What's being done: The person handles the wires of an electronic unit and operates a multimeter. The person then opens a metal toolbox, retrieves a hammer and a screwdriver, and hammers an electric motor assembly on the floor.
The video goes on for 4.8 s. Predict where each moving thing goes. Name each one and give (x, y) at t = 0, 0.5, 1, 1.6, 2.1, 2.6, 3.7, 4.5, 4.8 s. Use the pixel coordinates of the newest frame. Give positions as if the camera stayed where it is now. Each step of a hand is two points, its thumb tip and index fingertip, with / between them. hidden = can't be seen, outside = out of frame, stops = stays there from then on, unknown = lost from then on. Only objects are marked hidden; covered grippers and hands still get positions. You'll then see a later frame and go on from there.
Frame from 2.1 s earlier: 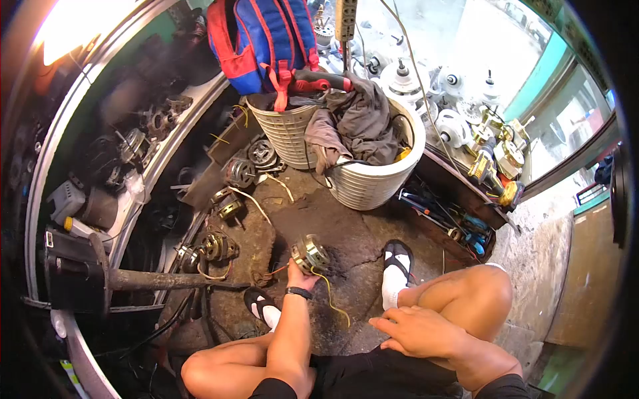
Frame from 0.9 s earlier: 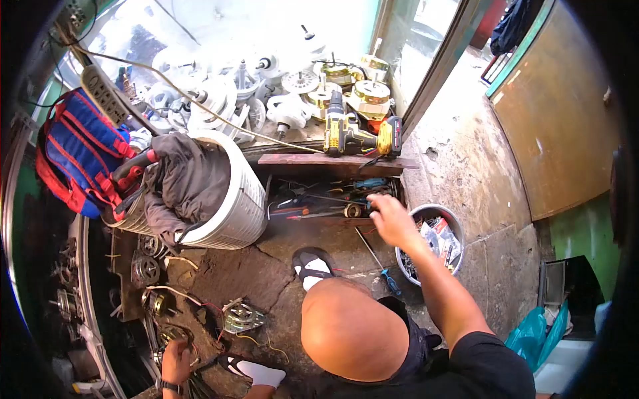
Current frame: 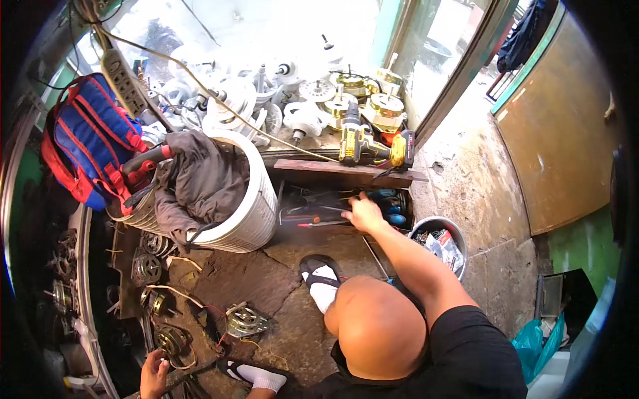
red and black handled hammer: (312, 213) (317, 209) (320, 222) (278, 281) (282, 288) stops
left hand: (164, 362)/(160, 351) (163, 364)/(157, 353) (160, 370)/(155, 357) (140, 384)/(133, 369) (144, 373)/(137, 357) (198, 375)/(191, 359) (171, 376)/(167, 364) (192, 359)/(188, 347) (280, 367)/(281, 354)
right hand: (345, 215)/(352, 204) (335, 209)/(352, 202) (349, 234)/(354, 249) (309, 277)/(317, 281) (322, 298)/(310, 288) (343, 230)/(348, 217) (348, 242)/(345, 236) (374, 208)/(373, 205) (368, 173)/(371, 156)

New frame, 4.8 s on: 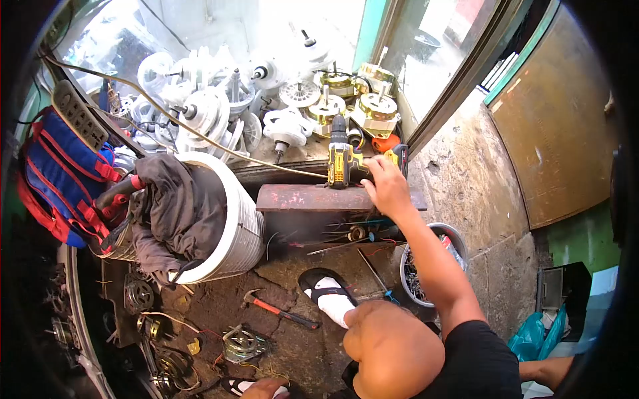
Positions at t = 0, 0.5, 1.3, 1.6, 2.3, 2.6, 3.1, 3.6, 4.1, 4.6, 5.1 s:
yellow and black cordless drill: (359, 160) (361, 108) (346, 89) (348, 92) (349, 107) stops
left hand: (281, 396)/(281, 383) (257, 396)/(252, 384) (265, 381)/(258, 368) (268, 381)/(263, 368) (307, 285)/(304, 274) (300, 193)/(302, 186) (328, 246)/(324, 235) (303, 265)/(293, 254) (306, 249)/(294, 250) (315, 235)/(307, 240) (320, 260)/(321, 262)
right hand: (362, 191)/(363, 172) (358, 125)/(367, 102) (337, 97)/(346, 85) (337, 106)/(346, 88) (374, 232)/(377, 215) (376, 238)/(378, 229) (373, 246)/(372, 232) (358, 245)/(353, 235) (359, 251)/(356, 238) (384, 200)/(367, 200) (383, 164)/(364, 171)

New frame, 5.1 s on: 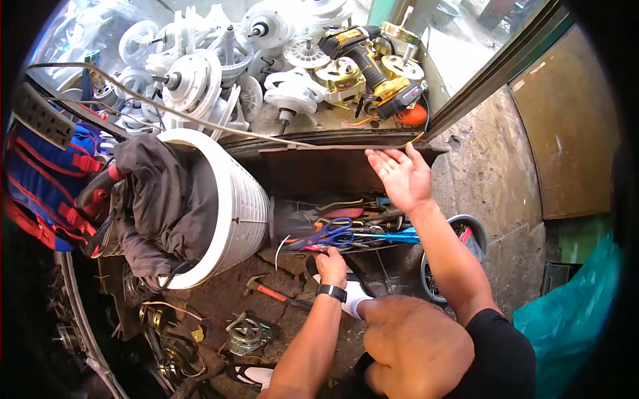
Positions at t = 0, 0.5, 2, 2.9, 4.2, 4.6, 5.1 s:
bunch of tools with blue scissors and long screwdriver: (337, 234) (337, 234) (330, 232) (310, 189) (328, 192) (332, 197) (338, 220)
blue-handled screwdriver: hidden (395, 197) (395, 197) (395, 197) (383, 214) (370, 252) (384, 224)
left hand: (331, 245)/(331, 247) (338, 267)/(327, 260) (352, 256)/(354, 230) (315, 199)/(304, 185) (323, 208)/(320, 191) (326, 212)/(325, 196) (339, 232)/(343, 211)
right hand: (411, 141)/(387, 147) (377, 218)/(372, 198) (364, 242)/(369, 218) (375, 234)/(366, 225) (399, 222)/(395, 210) (378, 271)/(381, 250) (399, 238)/(398, 222)

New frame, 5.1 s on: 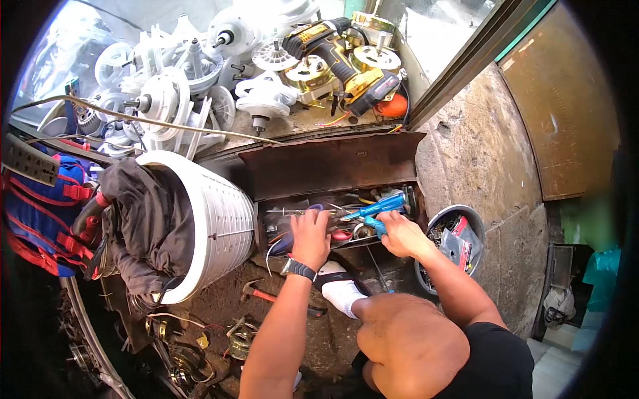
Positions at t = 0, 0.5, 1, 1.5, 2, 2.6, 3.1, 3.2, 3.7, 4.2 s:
red and black handled hammer: (270, 297) (270, 297) (270, 297) (270, 297) (270, 297) (271, 295) (272, 315) (276, 303) (310, 235) (310, 235)
bunch of tools with blue scissors and long screwdriver: (324, 221) (326, 225) (321, 227) (310, 214) stops
blue-handled screwdriver: (371, 222) (382, 219) (399, 212) (392, 282) (205, 378) (301, 308) (276, 346) (291, 346) (265, 328) (240, 357)
rusty claw hammer with brown handle: hidden hidden hidden hidden hidden hidden (327, 232) (337, 223) (430, 206) (433, 207)
left hand: (324, 234)/(325, 214) (326, 237)/(327, 217) (334, 253)/(332, 226) (377, 291)/(379, 255) (224, 374)/(222, 375) (309, 309)/(302, 315) (290, 344)/(294, 345) (303, 347)/(303, 343) (267, 337)/(267, 332) (243, 351)/(235, 358)
right hand: (387, 236)/(385, 220) (393, 232)/(392, 213) (408, 217)/(400, 214) (401, 304)/(404, 275) (346, 255)/(336, 245) (338, 245)/(329, 234) (337, 243)/(335, 230) (342, 236)/(344, 222) (469, 171)/(464, 183) (488, 183)/(477, 175)

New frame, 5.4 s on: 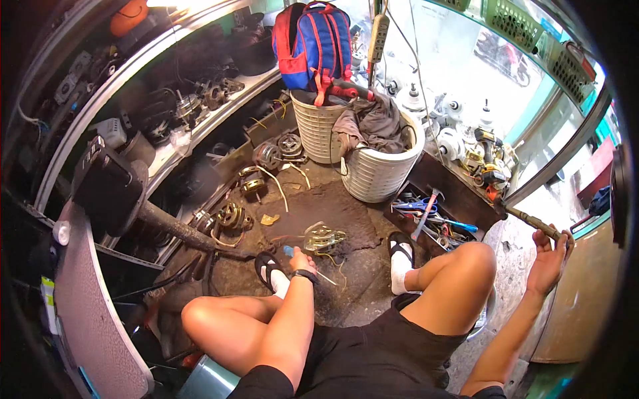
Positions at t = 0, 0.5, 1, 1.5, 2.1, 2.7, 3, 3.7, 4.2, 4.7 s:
blue-handled screwdriver: (296, 256) (245, 175) (275, 239) (291, 234) (297, 222) (296, 221) (296, 221) (298, 221) (297, 220) (300, 216)
rusty claw hammer with brown handle: (527, 219) (377, 233) (347, 273) (346, 286) (347, 246) (293, 214) (292, 208) (292, 201) (330, 147) (303, 175)
left hand: (294, 243)/(300, 249) (261, 175)/(254, 177) (287, 232)/(279, 230) (300, 232)/(291, 225) (303, 224)/(297, 219) (297, 225)/(297, 217) (299, 227)/(297, 217) (304, 225)/(299, 220) stops
right hand: (564, 238)/(563, 228) (402, 257)/(407, 246) (358, 286)/(360, 279) (346, 297)/(353, 288) (354, 259)/(355, 250) (302, 228)/(301, 212) (302, 224)/(299, 208) (305, 216)/(300, 199) (323, 179)/(322, 173) (317, 191)/(319, 183)

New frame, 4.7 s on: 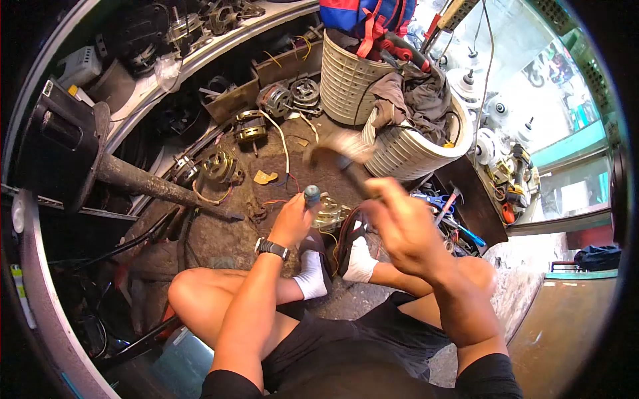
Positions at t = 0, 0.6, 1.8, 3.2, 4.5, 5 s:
blue-handled screwdriver: (312, 197) (312, 203) (309, 201) (318, 213) (302, 202) (304, 214)
rusty claw hammer with brown handle: (351, 170) (385, 189) (337, 202) (359, 214) (374, 231) (329, 201)
left hand: (319, 206)/(314, 199) (320, 210)/(314, 205) (311, 212)/(311, 200) (315, 219)/(317, 207) (307, 212)/(306, 203) (308, 219)/(307, 206)
right hand: (371, 205)/(374, 188) (384, 220)/(384, 219) (347, 229)/(351, 211) (361, 247)/(366, 229) (372, 257)/(376, 243) (347, 231)/(352, 215)

